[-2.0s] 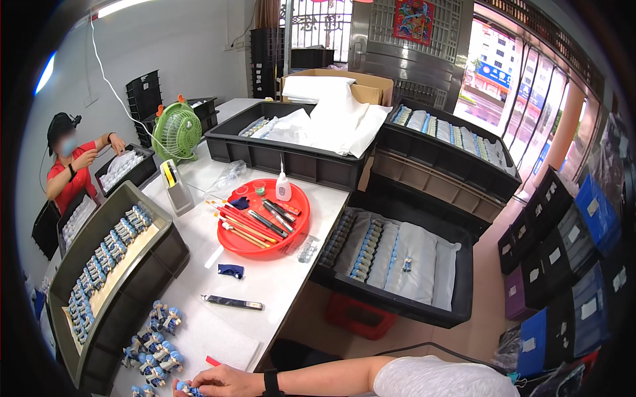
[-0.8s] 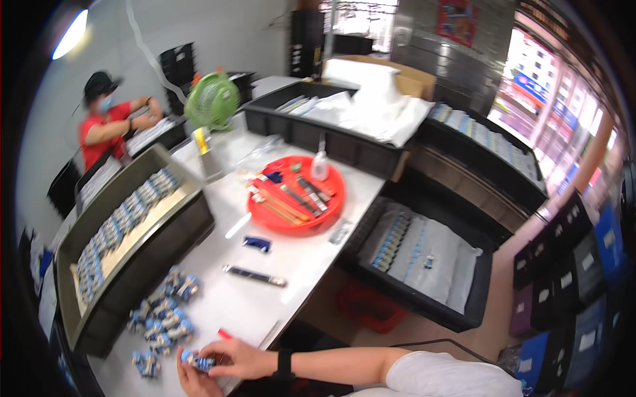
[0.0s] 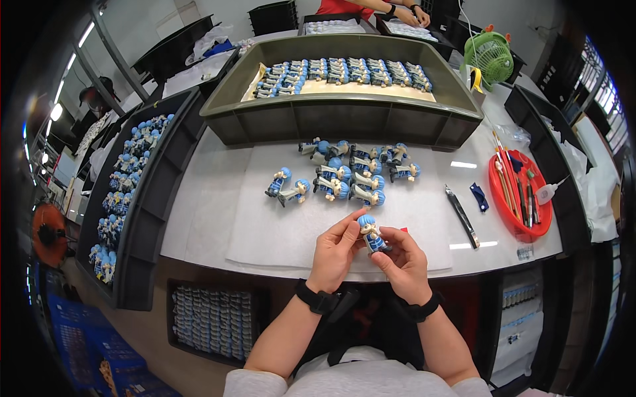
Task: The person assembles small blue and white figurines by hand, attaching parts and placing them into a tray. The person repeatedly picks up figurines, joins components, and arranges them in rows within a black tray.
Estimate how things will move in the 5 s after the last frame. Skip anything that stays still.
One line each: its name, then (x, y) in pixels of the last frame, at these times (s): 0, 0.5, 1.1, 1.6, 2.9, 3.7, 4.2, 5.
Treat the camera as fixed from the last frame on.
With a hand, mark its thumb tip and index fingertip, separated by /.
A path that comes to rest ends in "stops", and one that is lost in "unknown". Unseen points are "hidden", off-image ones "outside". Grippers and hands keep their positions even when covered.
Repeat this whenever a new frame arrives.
blue-haired figurine: (372, 234) (368, 236) (366, 233) (367, 235) (365, 243) (387, 234) (407, 243) (411, 248)
small red sanding pad: (404, 230) (404, 230) (404, 230) (404, 230) (404, 230) (414, 238) (419, 242) (418, 247)
left hand: (354, 223)/(365, 209) (358, 228)/(362, 210) (353, 224)/(360, 211) (356, 231)/(360, 213) (364, 242)/(359, 221) (382, 241)/(381, 223) (409, 253)/(414, 239) (406, 262)/(408, 246)
right hand: (374, 257)/(380, 231) (370, 261)/(382, 232) (366, 267)/(382, 231) (369, 259)/(381, 233) (447, 237)/(451, 222) (414, 232)/(409, 219) (420, 250)/(421, 236) (426, 254)/(428, 242)

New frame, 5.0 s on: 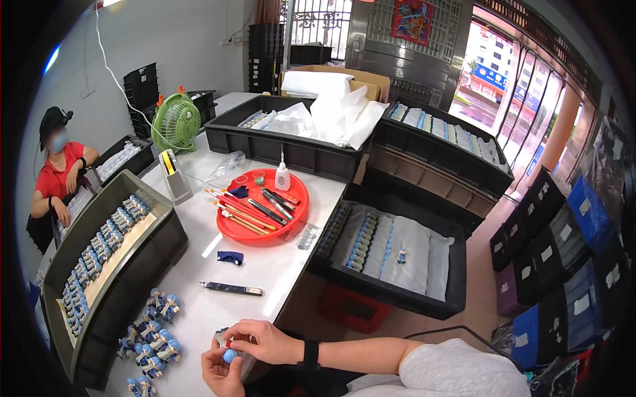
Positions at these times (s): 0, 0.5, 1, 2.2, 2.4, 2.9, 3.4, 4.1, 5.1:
small red sanding pad: (229, 343) (231, 339) (229, 340) (244, 325) (244, 326) (242, 330) (231, 340) (228, 341) (249, 324)
left hand: (237, 359)/(224, 349) (239, 359)/(226, 349) (239, 359)/(225, 348) (246, 351)/(230, 340) (247, 350)/(227, 337) (246, 355)/(224, 342) (242, 358)/(225, 347) (241, 358)/(225, 346) (244, 350)/(223, 337)
right hand: (234, 345)/(227, 336) (235, 345)/(228, 333) (234, 342)/(227, 335) (250, 322)/(249, 313) (249, 322)/(250, 313) (246, 328)/(246, 322) (236, 339)/(236, 334) (236, 343)/(235, 338) (255, 322)/(258, 315)

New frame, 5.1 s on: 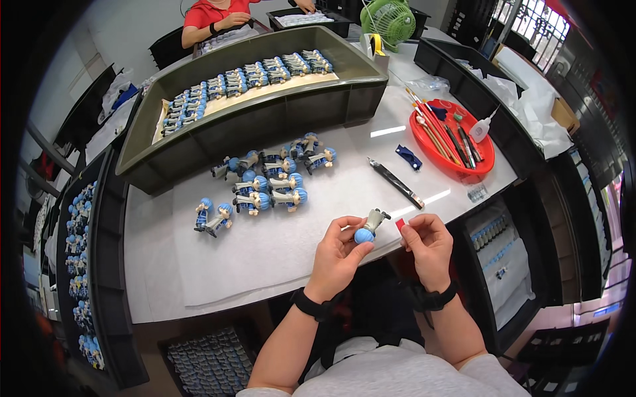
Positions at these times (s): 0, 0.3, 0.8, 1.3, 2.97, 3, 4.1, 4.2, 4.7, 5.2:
blue-haired figurine: (370, 226) (370, 226) (372, 230) (372, 233) (362, 237) stops
small red sanding pad: (401, 225) (399, 225) (383, 218) (378, 219) (369, 222) (371, 221) (370, 223) (370, 220) (370, 223) (371, 217)
left hand: (371, 246)/(360, 220) (371, 244)/(362, 221) (377, 245)/(369, 226) (379, 247)/(371, 229) (367, 243)/(359, 235) stops
right hand: (404, 227)/(411, 224) (402, 228)/(408, 224) (387, 220)/(397, 216) (383, 219)/(395, 220) (373, 223)/(383, 227) (373, 223)/(383, 226) (374, 227)/(383, 228) (375, 225)/(384, 226) (374, 227)/(384, 228) (373, 222)/(383, 223)

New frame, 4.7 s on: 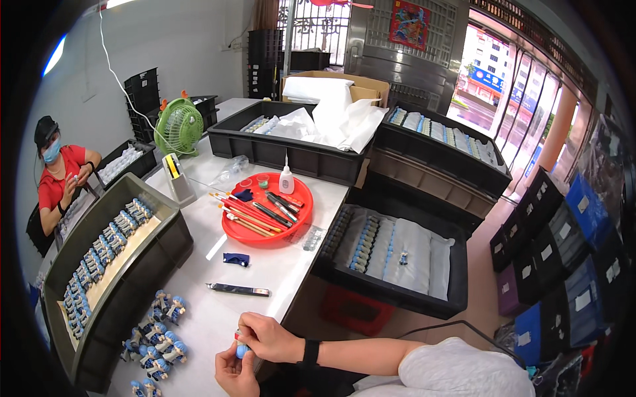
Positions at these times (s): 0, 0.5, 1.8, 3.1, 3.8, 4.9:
blue-haired figurine: (241, 348) (241, 346) (247, 339) (246, 338) (244, 345) (264, 329)
small red sanding pad: (237, 335) (234, 330) (267, 307) (261, 310) (230, 310) (228, 313)
left hand: (248, 351)/(240, 352) (248, 350)/(240, 351) (257, 351)/(245, 345) (257, 352)/(243, 343) (240, 353)/(232, 341) (225, 363)/(223, 359)
right hand: (242, 336)/(250, 332) (239, 332)/(246, 328) (270, 304)/(284, 301) (265, 308)/(273, 305) (243, 308)/(242, 303) (275, 336)/(269, 324)

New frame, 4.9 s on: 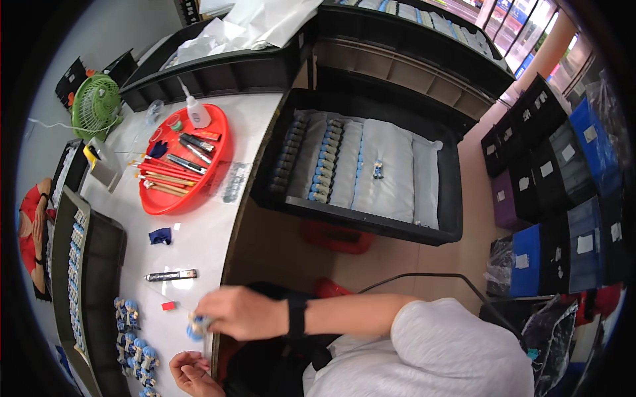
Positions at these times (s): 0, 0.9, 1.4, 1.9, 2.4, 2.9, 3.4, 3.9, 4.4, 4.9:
blue-haired figurine: (200, 326) (420, 217) (419, 222) hidden hidden hidden hidden hidden hidden hidden
blue-haired figurine: outside outside outside outside outside outside (171, 395) (173, 380) stops
left hand: (185, 363)/(185, 355) (177, 359)/(181, 355) (179, 360)/(184, 356) (191, 356)/(190, 354) (202, 351)/(194, 346) (147, 389)/(141, 385) (168, 385)/(158, 374) (174, 378)/(161, 367) stops
right hand: (215, 329)/(203, 318) (427, 224)/(427, 216) (423, 220)/(422, 214) (432, 229)/(431, 225) (313, 208)/(307, 203) (192, 376)/(182, 371) (200, 388)/(179, 372) (193, 373)/(174, 363) unknown

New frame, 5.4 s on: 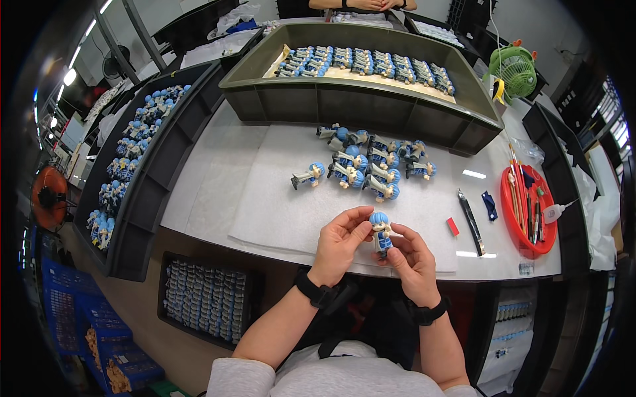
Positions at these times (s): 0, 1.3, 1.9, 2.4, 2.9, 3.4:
left hand: (369, 223)/(373, 209) (365, 223)/(373, 210) (371, 224)/(376, 211) (364, 221)/(371, 205) (356, 215)/(368, 205) (343, 220)/(348, 203)
right hand: (392, 251)/(391, 227) (392, 251)/(392, 226) (380, 262)/(394, 228) (381, 260)/(396, 228) (387, 255)/(393, 230) (377, 253)/(381, 227)

